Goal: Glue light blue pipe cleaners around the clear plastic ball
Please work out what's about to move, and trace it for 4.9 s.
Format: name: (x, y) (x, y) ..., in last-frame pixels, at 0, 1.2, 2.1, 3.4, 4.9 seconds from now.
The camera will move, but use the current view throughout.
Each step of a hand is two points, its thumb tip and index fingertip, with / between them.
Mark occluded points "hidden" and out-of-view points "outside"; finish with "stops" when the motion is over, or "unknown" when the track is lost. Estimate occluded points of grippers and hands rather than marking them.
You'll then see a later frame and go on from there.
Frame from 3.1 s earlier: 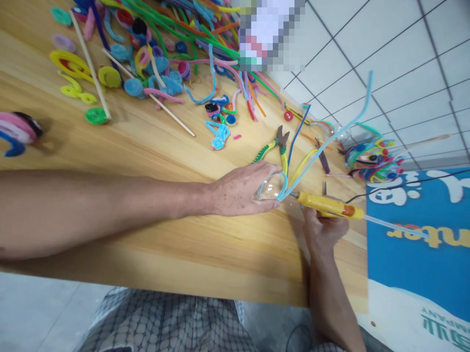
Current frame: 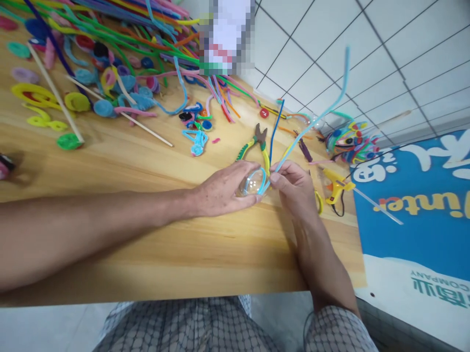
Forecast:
long light blue pipe cleaner: (300, 137) (287, 147) (284, 149) (278, 149) (282, 153)

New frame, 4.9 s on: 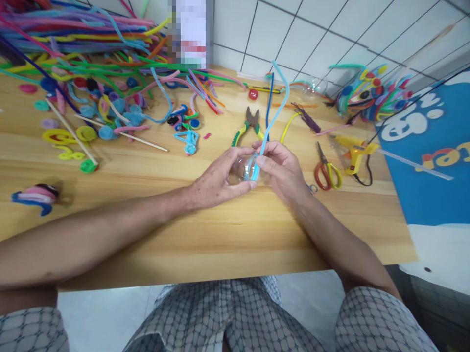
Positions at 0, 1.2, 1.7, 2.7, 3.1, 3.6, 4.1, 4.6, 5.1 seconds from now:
long light blue pipe cleaner: (267, 130) (268, 134) (268, 133) (281, 129) (294, 132) (304, 139) (315, 137) (309, 134) (307, 130)
left hand: (254, 187)/(257, 155) (253, 186)/(259, 157) (254, 187)/(258, 157) (252, 184)/(254, 156) (250, 186)/(258, 156) (254, 188)/(260, 159) (252, 182)/(261, 161) (252, 174)/(254, 163) (251, 175)/(253, 163)
right hand: (254, 159)/(258, 154) (252, 158)/(258, 156) (252, 160)/(258, 156) (293, 168)/(296, 169) (290, 182)/(289, 176) (262, 181)/(262, 169) (255, 178)/(259, 173) (250, 179)/(256, 175) (249, 180)/(256, 176)

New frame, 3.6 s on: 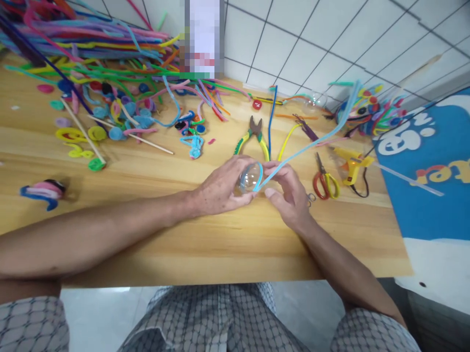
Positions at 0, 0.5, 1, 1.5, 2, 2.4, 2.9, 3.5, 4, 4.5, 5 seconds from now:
long light blue pipe cleaner: (303, 150) (314, 149) (308, 145) (307, 142) (301, 143) (307, 141) (304, 143) (288, 136) (289, 138) (296, 138) (296, 136)
left hand: (254, 194)/(262, 167) (253, 187)/(262, 169) (253, 180)/(255, 169) (252, 181)/(254, 170) (250, 182)/(252, 170) (252, 179)/(253, 170) (252, 178)/(251, 171) (249, 181)/(250, 172) (249, 182)/(248, 174) (250, 180)/(247, 172) (249, 187)/(251, 171)
right hand: (262, 188)/(263, 176) (256, 185)/(260, 180) (251, 185)/(257, 181) (250, 186)/(257, 182) stops

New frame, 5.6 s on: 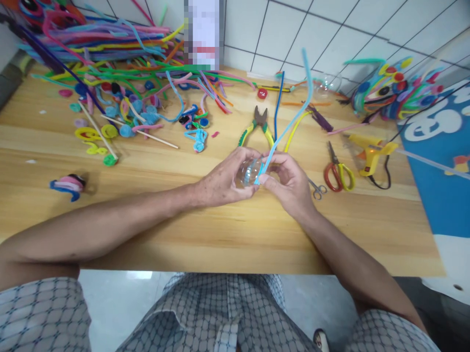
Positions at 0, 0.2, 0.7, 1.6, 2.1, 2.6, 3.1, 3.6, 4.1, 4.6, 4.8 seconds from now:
long light blue pipe cleaner: (288, 128) (295, 132) (298, 132) (348, 152) (300, 123) (295, 124) (315, 114) (311, 107) (294, 106) (307, 110) (302, 106)
yellow hot glue gun: (375, 149) (375, 149) (375, 149) (375, 149) (375, 149) (370, 128) (290, 137) (287, 147) (288, 153) (298, 155) (299, 155)
left hand: (257, 189)/(262, 162) (258, 190)/(264, 163) (259, 191)/(264, 162) (255, 187)/(261, 156) stops
right hand: (256, 177)/(260, 164) (259, 172)/(263, 165) (259, 169)/(265, 165) (286, 166)/(288, 160) (367, 174)/(383, 172) (362, 142)/(363, 147) (295, 158)/(309, 159) (294, 163)/(306, 167) (296, 165)/(306, 171) (303, 167)/(308, 172) (303, 167)/(307, 171)

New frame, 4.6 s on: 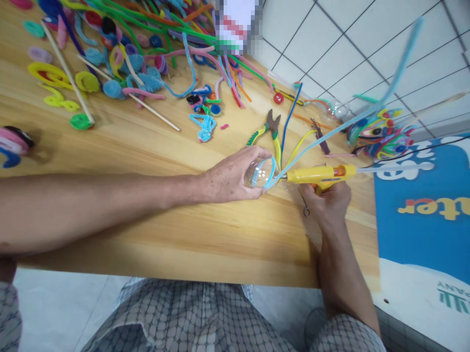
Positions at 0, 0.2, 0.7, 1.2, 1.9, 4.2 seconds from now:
long light blue pipe cleaner: (334, 132) (331, 126) (333, 127) (339, 132) (338, 131) (326, 142)
yellow hot glue gun: (322, 176) (322, 176) (322, 176) (322, 177) (322, 177) (363, 181)
right hand: (304, 183)/(307, 189) (304, 183)/(307, 189) (304, 183)/(308, 189) (305, 184)/(306, 187) (305, 183)/(305, 182) (325, 203)/(332, 202)

